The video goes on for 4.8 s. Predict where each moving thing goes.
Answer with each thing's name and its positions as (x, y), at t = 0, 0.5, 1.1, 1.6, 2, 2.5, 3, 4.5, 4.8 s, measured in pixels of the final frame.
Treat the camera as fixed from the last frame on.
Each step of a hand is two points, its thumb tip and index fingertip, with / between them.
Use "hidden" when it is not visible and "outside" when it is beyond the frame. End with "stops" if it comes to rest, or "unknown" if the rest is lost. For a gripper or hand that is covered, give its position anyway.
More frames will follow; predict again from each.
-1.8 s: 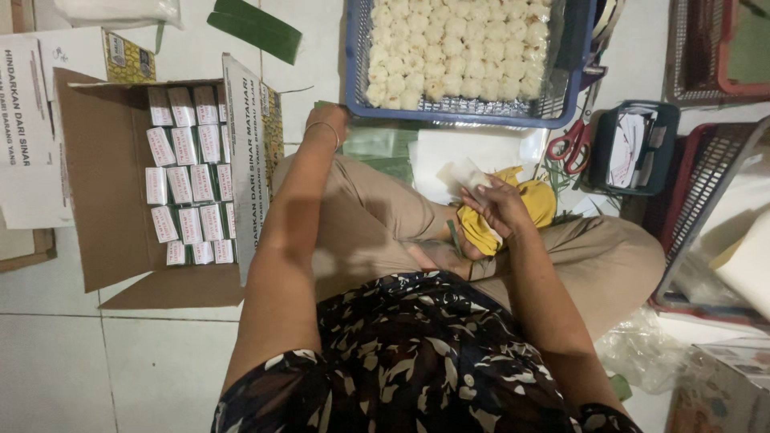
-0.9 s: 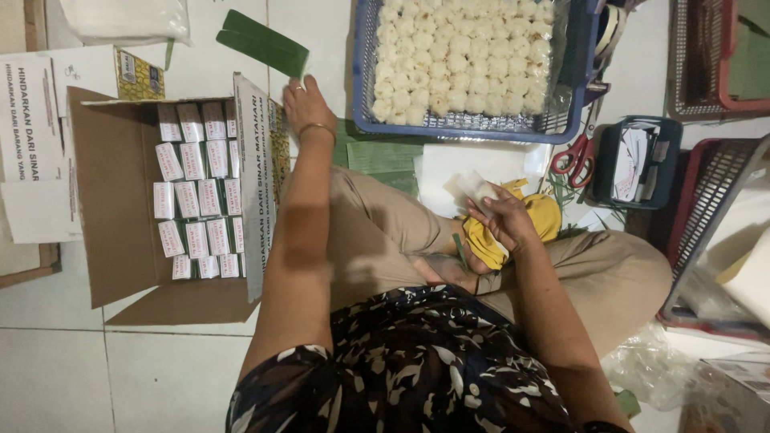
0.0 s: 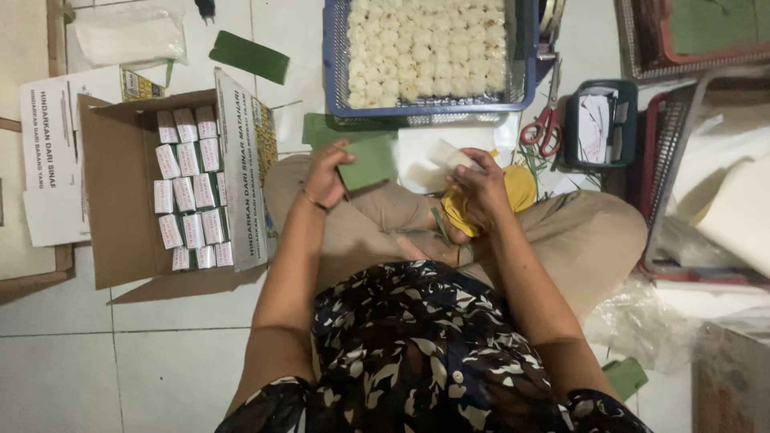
plastic-wrapped white rice cake: (457, 160) (433, 176) hidden hidden hidden hidden hidden hidden hidden
green banana leaf wrapper: (367, 162) (425, 173) (451, 149) (449, 156) (441, 165) (484, 155) (501, 147) (496, 145) (471, 151)
left hand: (353, 153)/(359, 137) (402, 147)/(445, 143) (448, 171)/(433, 129) (441, 173)/(444, 137) (433, 173)/(421, 146) (426, 137)/(422, 123) (472, 163)/(470, 154) (379, 126)/(372, 125) (392, 148)/(395, 152)
right hand: (455, 168)/(458, 149) (435, 182)/(442, 161) (457, 172)/(467, 144) (451, 179)/(460, 154) (441, 188)/(459, 163) (484, 149)/(497, 134) (505, 139)/(519, 128) (498, 134)/(516, 118) (478, 153)/(489, 140)

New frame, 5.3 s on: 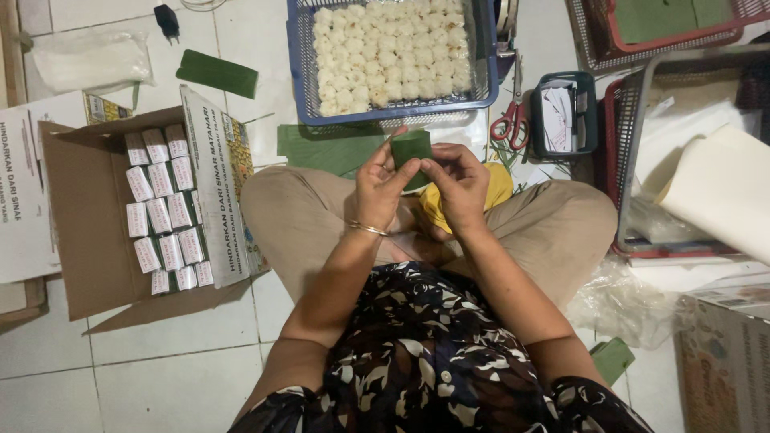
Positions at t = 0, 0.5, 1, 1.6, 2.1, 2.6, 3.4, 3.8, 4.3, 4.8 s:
green banana leaf wrapper: (410, 150) (405, 173) (409, 182) (423, 185) (405, 179) (393, 184) (390, 176) stops
white label with red print: hidden hidden hidden hidden (558, 129) (426, 182) (396, 182) (394, 177) stops
left hand: (415, 162)/(406, 128) (417, 173)/(397, 150) (414, 175)/(415, 165) (430, 180)/(424, 156) (418, 176)/(407, 145) (403, 183)/(389, 146) (407, 174)/(392, 149) (398, 169)/(387, 144) (392, 165)/(380, 139) (400, 170)/(384, 145)
right hand: (425, 165)/(434, 156) (428, 178)/(428, 173) (551, 131)/(551, 124) (555, 118)/(558, 116) (573, 118)/(574, 111) (431, 173)/(433, 155) (415, 175)/(413, 137) (413, 177)/(416, 144) (415, 187)/(410, 176) (412, 190)/(412, 181)

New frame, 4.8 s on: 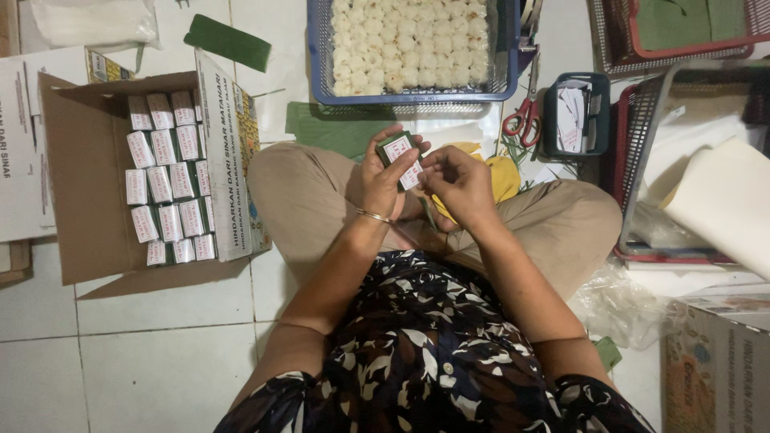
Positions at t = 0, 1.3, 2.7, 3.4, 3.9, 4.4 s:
green banana leaf wrapper: (399, 158) (444, 144) (474, 93) (441, 152) (391, 194) (367, 199)
white label with red print: (404, 160) hidden hidden hidden (394, 190) (368, 190)
left hand: (413, 154)/(398, 128) (426, 148)/(424, 137) (451, 131)/(456, 117) (438, 172)/(443, 155) (405, 199)/(396, 171) (366, 198)/(369, 184)
right hand: (425, 175)/(425, 166) (455, 148)/(462, 131) (527, 71)/(526, 74) (466, 156)/(459, 141) (416, 197)/(408, 174) (393, 196)/(379, 182)

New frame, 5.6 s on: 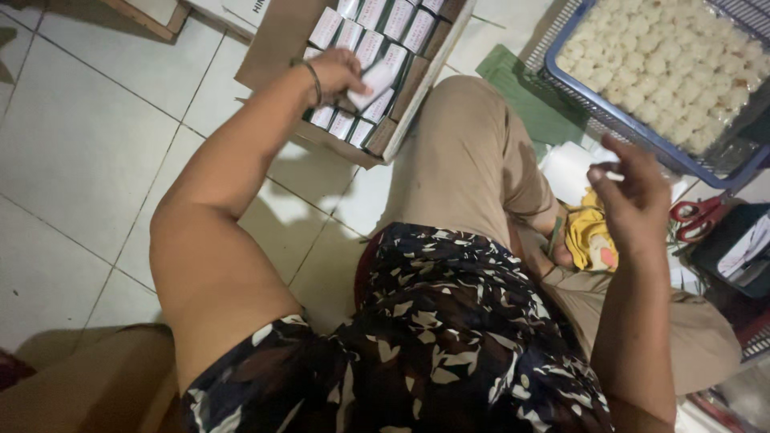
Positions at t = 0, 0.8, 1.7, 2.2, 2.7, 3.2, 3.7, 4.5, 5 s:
green banana leaf wrapper: (374, 82) (365, 128) (345, 127) (333, 126) (333, 126) hidden hidden hidden hidden
white label with red print: (374, 82) (365, 128) (345, 127) (333, 126) (333, 126) hidden hidden hidden hidden
clear plastic sheet: hidden hidden hidden hidden hidden (584, 175) (566, 169) (560, 90) (556, 38)
yellow cloth: (592, 235) (592, 235) (592, 235) (601, 242) (608, 238) (602, 239) (599, 239) (591, 239) (587, 238)
left hand: (369, 93)/(360, 76) (366, 138)/(357, 120) (374, 110)/(375, 100) (549, 171)/(534, 155) (542, 169)/(541, 149) (550, 146)/(553, 139) (552, 145)/(550, 139) unknown
right hand: (589, 176)/(605, 141) (582, 189)/(594, 162) (621, 203)/(636, 187) (601, 206)/(608, 198) (597, 193)/(599, 188) (599, 193)/(600, 189) (598, 195)/(598, 188) (595, 193)/(597, 188) (591, 195)/(592, 191)

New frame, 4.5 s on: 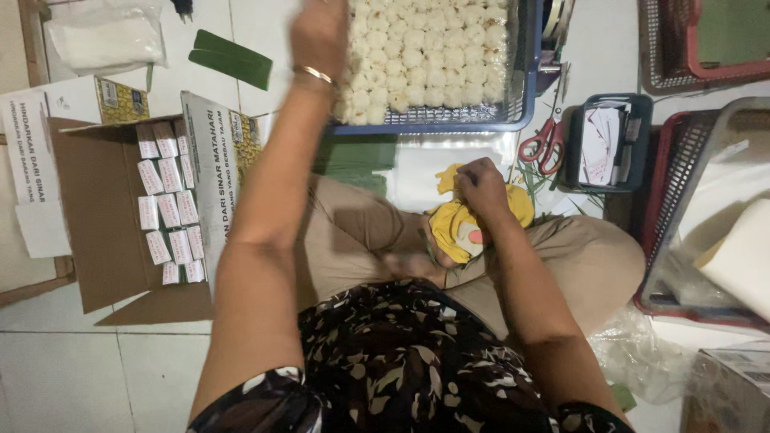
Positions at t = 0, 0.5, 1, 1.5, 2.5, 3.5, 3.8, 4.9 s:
clear plastic sheet: (371, 113) (340, 77) (347, 78) (369, 75) (414, 167) (400, 199) (399, 179) (396, 171)
white rice cake: hidden hidden hidden hidden (436, 172) (392, 195) (375, 199) (381, 191)
right hand: (457, 173)/(459, 167) (457, 176)/(459, 170) (455, 175)/(457, 171) (456, 172)/(459, 167) (432, 180)/(444, 152) (391, 214)/(407, 197) (375, 250)/(386, 222) (427, 209)/(436, 176)

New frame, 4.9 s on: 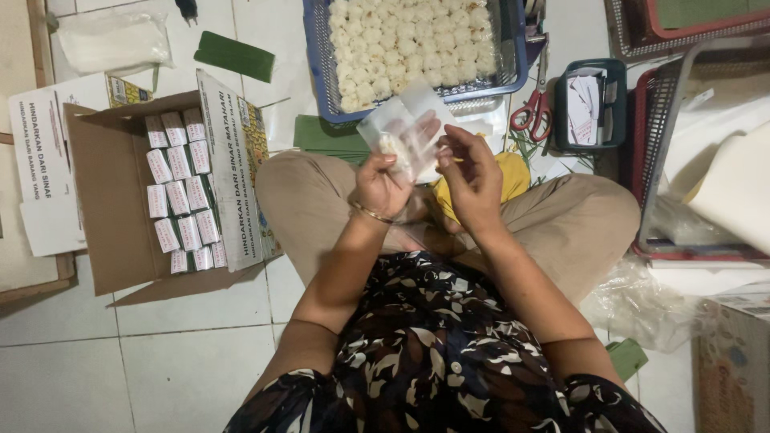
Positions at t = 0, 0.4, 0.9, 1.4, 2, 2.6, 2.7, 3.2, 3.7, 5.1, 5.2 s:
clear plastic sheet: (405, 130) (424, 130) (419, 145) (432, 153) (415, 189) (478, 151) (484, 150) (413, 156) (423, 154) hidden hidden
white rice cake: (392, 152) (412, 153) (420, 150) (437, 157) (419, 190) (480, 154) (487, 152) (413, 156) (423, 154) hidden hidden
green banana leaf wrapper: hidden hidden hidden (326, 135) (348, 137) (329, 133) (329, 134) (394, 153) (421, 175) (425, 170) (424, 179)
left hand: (397, 159)/(408, 114) (427, 167)/(427, 121) (436, 160)/(438, 142) (369, 153)/(374, 150) (319, 126)/(318, 123) (295, 118)/(288, 113) (296, 116)/(287, 114) (350, 141)/(396, 141) (395, 157)/(424, 116) (420, 169)/(407, 143) (420, 175)/(410, 160)
right hand: (437, 163)/(443, 130) (423, 183)/(433, 149) (440, 168)/(452, 133) (444, 160)/(438, 146) (431, 194)/(427, 183) (490, 157)/(492, 146) (495, 157)/(498, 146) (432, 162)/(429, 143) (435, 163)/(434, 147) (428, 177)/(438, 155) (426, 182)/(436, 165)

